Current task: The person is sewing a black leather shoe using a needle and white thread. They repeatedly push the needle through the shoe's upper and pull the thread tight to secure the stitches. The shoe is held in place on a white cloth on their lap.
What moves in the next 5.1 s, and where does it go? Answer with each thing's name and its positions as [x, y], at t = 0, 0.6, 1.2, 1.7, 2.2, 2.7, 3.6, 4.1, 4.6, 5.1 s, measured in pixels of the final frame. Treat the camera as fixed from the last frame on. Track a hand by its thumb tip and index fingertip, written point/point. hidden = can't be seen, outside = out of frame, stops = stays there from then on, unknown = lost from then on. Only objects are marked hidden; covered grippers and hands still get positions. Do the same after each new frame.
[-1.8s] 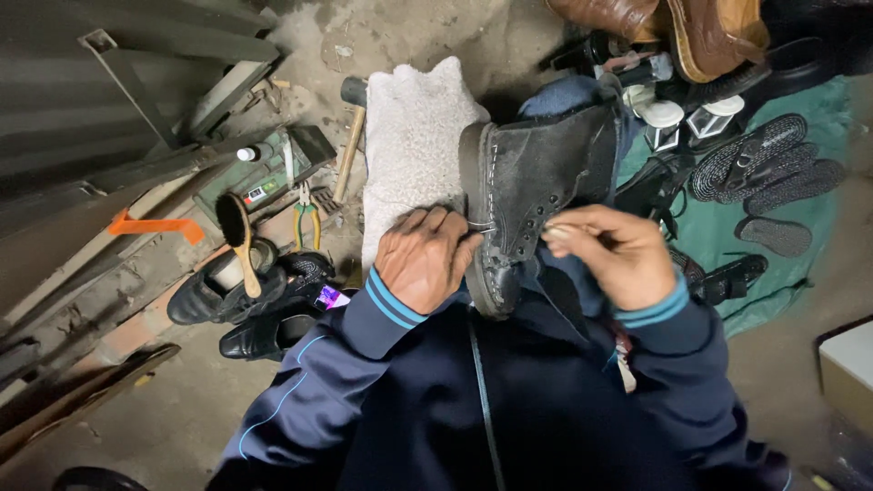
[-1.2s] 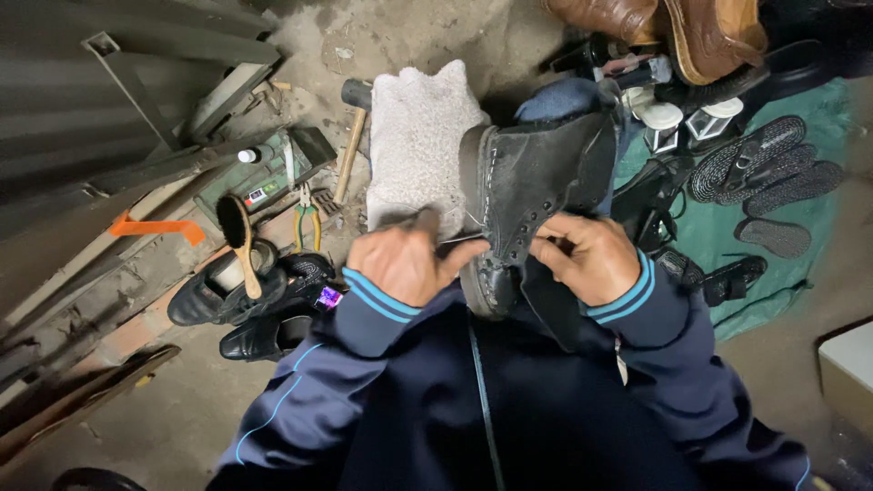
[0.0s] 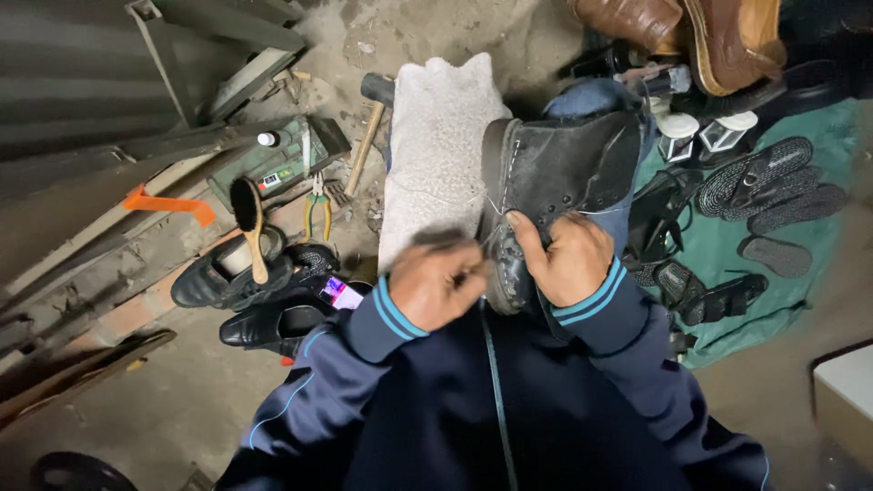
black leather boot: [548, 191] [552, 194] [548, 190] [553, 190] [546, 182] [538, 186] [522, 198] [527, 199] stops
stitching awl needle: [457, 278] [414, 262] [369, 244] [451, 270] [525, 295] [530, 292] [532, 308] stops
white thread: [494, 211] [496, 219] [498, 223] [501, 241] [573, 253] hidden hidden hidden hidden hidden
left hand: [490, 269]/[472, 277] [476, 209]/[475, 199] [391, 237]/[389, 209] [488, 261]/[500, 252] [494, 279]/[510, 242] [498, 272]/[504, 240] [504, 281]/[506, 252] [505, 279]/[510, 253] stops
right hand: [525, 214]/[546, 245] [545, 230]/[548, 228] [706, 214]/[719, 217] [570, 238]/[585, 244] [623, 232]/[631, 253] [560, 228]/[563, 226] [534, 227]/[544, 221] stops

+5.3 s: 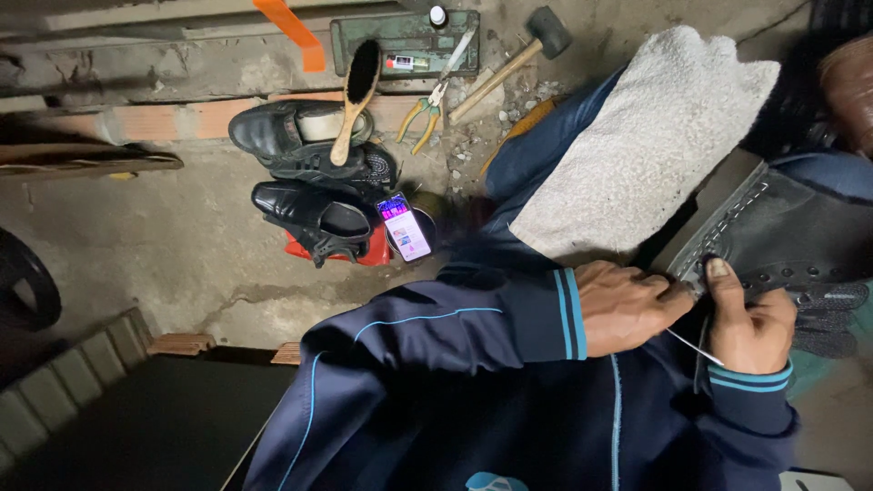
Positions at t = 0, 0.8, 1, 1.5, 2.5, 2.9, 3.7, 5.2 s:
black leather boot: [773, 239] [766, 251] [761, 249] [757, 252] [745, 240] [776, 240] [771, 242] [765, 245]
stitching awl needle: [687, 342] [709, 262] [693, 261] [702, 264] [672, 259] [685, 251] [682, 252] [583, 212]
white thread: hidden [684, 257] [684, 257] [684, 257] [673, 251] [668, 248] [693, 251] [664, 236]
left hand: [658, 305]/[683, 292] [663, 267]/[709, 250] [643, 276]/[685, 267] [656, 275]/[688, 272] [658, 283]/[668, 275] [674, 250]/[662, 243] [667, 249]/[660, 251] [616, 235]/[546, 216]
right hand: [718, 263]/[718, 260] [691, 287]/[711, 265] [694, 288]/[708, 268] [693, 287]/[703, 267] [688, 281]/[686, 273] outside [789, 318]/[772, 312] [742, 282]/[735, 270]

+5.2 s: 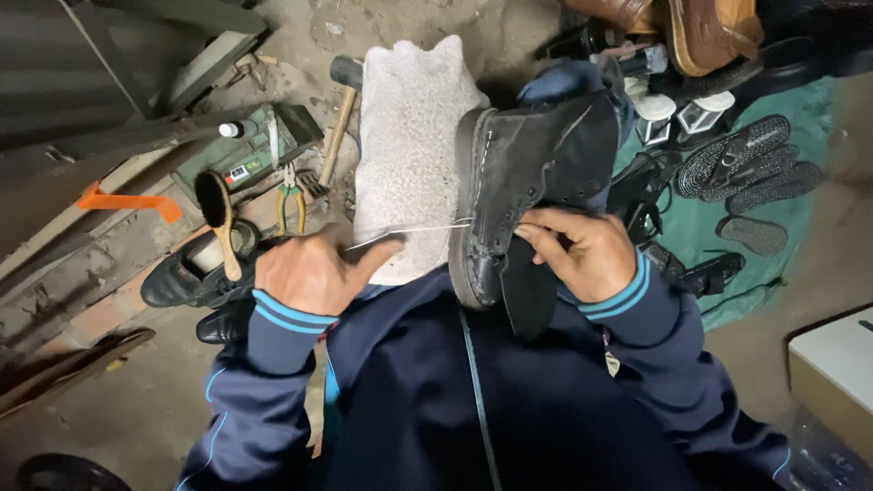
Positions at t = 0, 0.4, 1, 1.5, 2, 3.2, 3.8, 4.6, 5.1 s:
black leather boot: [524, 188] [522, 190] [526, 190] [524, 190] [548, 193] [522, 184] [521, 184] [533, 186] [525, 187]
stitching awl needle: [363, 244] [378, 253] [419, 263] [399, 250] [422, 272] [424, 284] [412, 271] [473, 245] [469, 247]
white thread: [443, 225] [464, 222] [463, 225] [463, 229] [476, 238] [468, 242] [463, 235] [483, 235] [483, 235]
left hand: [395, 250]/[341, 261] [414, 242]/[405, 255] [459, 268]/[458, 279] [437, 241]/[422, 247] [445, 255]/[456, 242] [451, 265]/[464, 255] [441, 256]/[442, 253] [440, 277]/[464, 260] [450, 283]/[478, 248]
right hand: [526, 228]/[517, 220] [592, 219]/[592, 197] [496, 225]/[499, 227] [505, 225]/[505, 222] [512, 228]/[508, 217] [535, 235]/[551, 249] [539, 240]/[537, 215] [532, 250]/[527, 232] [508, 250]/[516, 238]

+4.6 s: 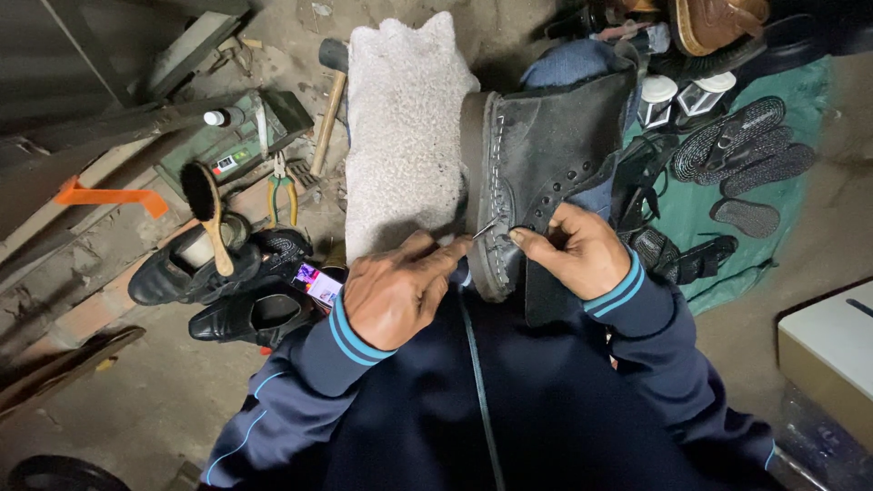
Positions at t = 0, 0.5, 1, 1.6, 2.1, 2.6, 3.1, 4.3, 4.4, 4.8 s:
stitching awl needle: [477, 235] [472, 236] [481, 233] [478, 225] [476, 227] [475, 223] [472, 222] [438, 233] [442, 232] [339, 264]
white thread: [491, 222] [491, 222] [514, 221] [540, 220] [557, 240] [544, 228] hidden [457, 224] [459, 222] [464, 220]
left hand: [444, 268]/[469, 250] [454, 274]/[482, 238] [460, 249]/[487, 235] [465, 244]/[486, 230] [466, 241]/[487, 227] [466, 241]/[485, 224] [460, 240]/[482, 223] [470, 237]/[408, 233] [471, 236]/[411, 235] [351, 273]/[321, 269]
right hand: [534, 238]/[529, 219] [511, 238]/[519, 226] [514, 238]/[514, 224] [554, 223]/[560, 219] [581, 253]/[578, 244] [546, 221]/[540, 206] [527, 219]/[542, 217] [525, 219]/[509, 198] [500, 231]/[503, 187] [494, 202]/[520, 213]

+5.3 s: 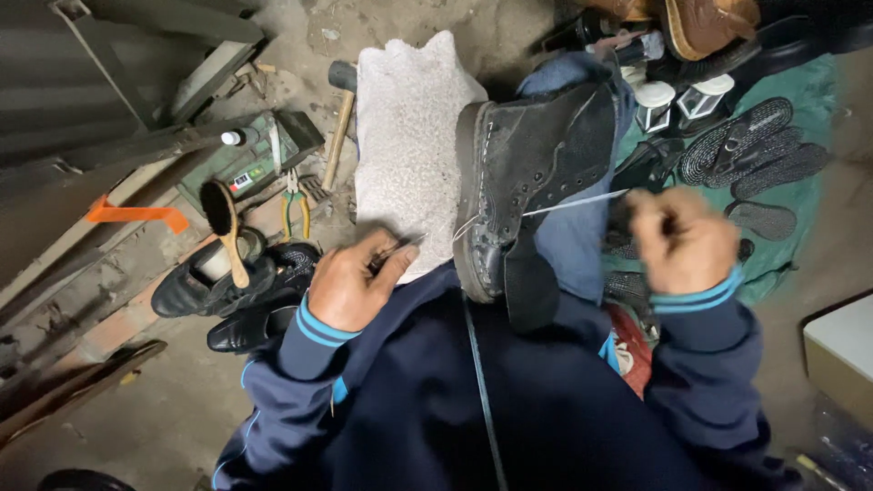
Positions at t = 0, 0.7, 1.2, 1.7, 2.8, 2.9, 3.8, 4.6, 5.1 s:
black leather boot: [524, 180] [523, 178] [522, 176] [526, 180] [533, 180] [522, 179] [524, 168] [521, 171] [578, 143]
stitching awl needle: [381, 256] [462, 220] [423, 259] [446, 254] [427, 237] [394, 243] [435, 280] [417, 272] [405, 232]
white thread: [525, 214] [464, 223] [469, 219] [472, 233] [468, 223] [460, 221] [533, 222] [469, 238] [458, 187]
left hand: [411, 252]/[391, 264] [442, 218]/[468, 185] [458, 262]/[461, 248] [441, 254]/[422, 283] [449, 232]/[456, 228] [428, 237]/[430, 236] [476, 281]/[481, 283] [461, 269]/[458, 262] [444, 231]/[433, 185]
right hand: [638, 197]/[648, 224] [512, 214]/[517, 221] [506, 206]/[505, 213] [507, 214]/[505, 207] [518, 209]/[513, 208] [508, 205]/[500, 204] [544, 231]/[563, 244] [540, 232]/[538, 211] [513, 210]/[500, 200]

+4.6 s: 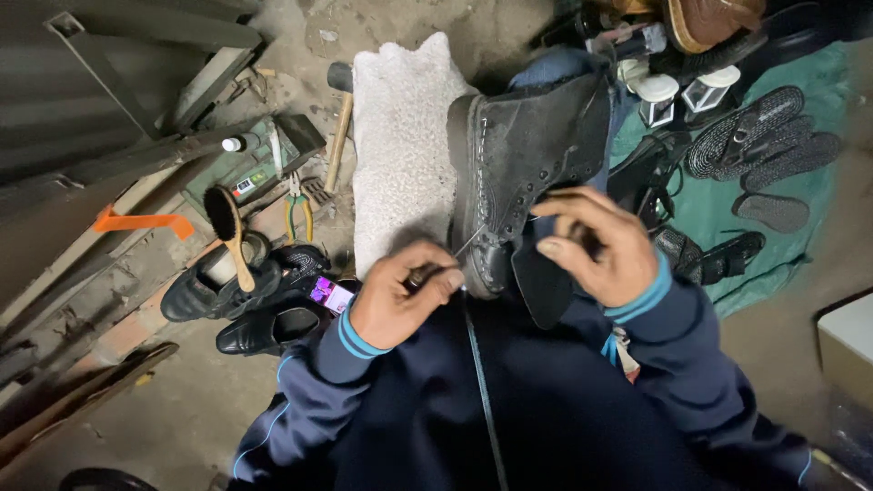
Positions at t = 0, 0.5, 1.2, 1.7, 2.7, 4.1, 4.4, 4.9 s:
black leather boot: [518, 175] [575, 146] [558, 168] [557, 173] [544, 173] [502, 154] stops
stitching awl needle: [416, 278] [401, 241] [410, 254] [401, 237] [432, 241] [430, 216] stops
white thread: [468, 243] [455, 192] [450, 209] [448, 214] [448, 214] [513, 197] [439, 200] [440, 201]
left hand: [460, 275]/[457, 268] [441, 238]/[429, 193] [438, 239]/[429, 214] [398, 259]/[402, 231] [421, 261]/[447, 238] [426, 223]/[422, 224] [423, 218]/[415, 226] [424, 219]/[414, 230]
right hand: [538, 237]/[536, 215] [511, 215]/[498, 205] [484, 225]/[490, 212] [489, 230]/[492, 215] [468, 231]/[469, 212] [559, 202]/[546, 204] [497, 196]/[497, 201] [495, 204]/[487, 196]

